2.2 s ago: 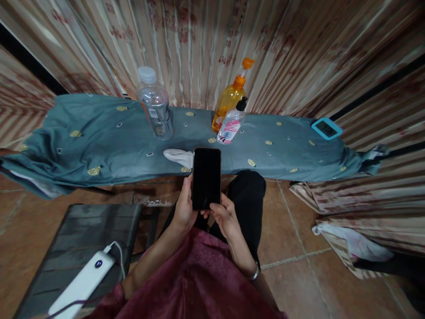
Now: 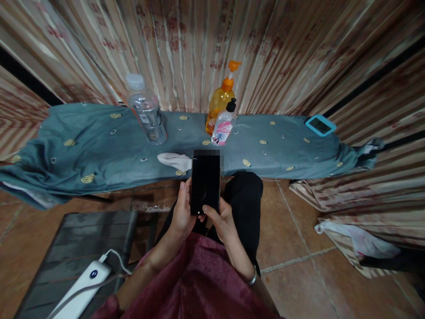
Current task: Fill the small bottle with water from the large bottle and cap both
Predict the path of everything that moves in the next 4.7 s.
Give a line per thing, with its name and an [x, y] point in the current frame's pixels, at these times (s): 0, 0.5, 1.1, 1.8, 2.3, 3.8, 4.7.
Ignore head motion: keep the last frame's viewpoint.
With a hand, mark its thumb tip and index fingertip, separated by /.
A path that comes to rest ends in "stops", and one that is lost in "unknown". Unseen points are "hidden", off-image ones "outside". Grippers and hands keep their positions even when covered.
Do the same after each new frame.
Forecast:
left hand: [186, 179]/[203, 175] [183, 178]/[200, 174] [184, 178]/[198, 176] [188, 175]/[200, 175] [185, 175]/[198, 176] [202, 199]/[209, 199] [180, 179]/[198, 180]
right hand: [200, 205]/[202, 205] [212, 200]/[208, 200] [212, 195]/[206, 199] [214, 192]/[204, 198] [219, 186]/[207, 187] [231, 185]/[220, 196] [221, 191]/[204, 198]

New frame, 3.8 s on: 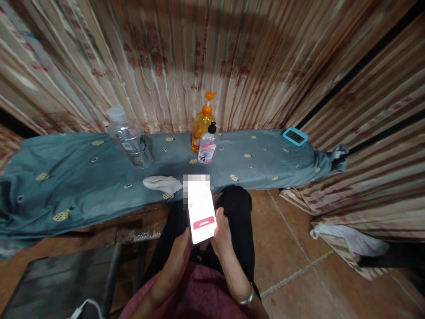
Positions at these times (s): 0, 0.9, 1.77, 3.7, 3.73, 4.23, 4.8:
black smartphone: [201, 211] [188, 214] [179, 206] [188, 211] [187, 211] stops
left hand: [192, 225]/[200, 223] [167, 206]/[187, 204] [157, 197]/[178, 196] [166, 201]/[185, 202] [166, 201]/[185, 202] [160, 204]/[183, 202] [163, 205]/[185, 209]
right hand: [220, 207]/[210, 219] [210, 214]/[194, 223] [192, 234]/[196, 227] [208, 202]/[195, 203] [208, 202]/[195, 203] [192, 227]/[195, 207] [189, 230]/[187, 229]

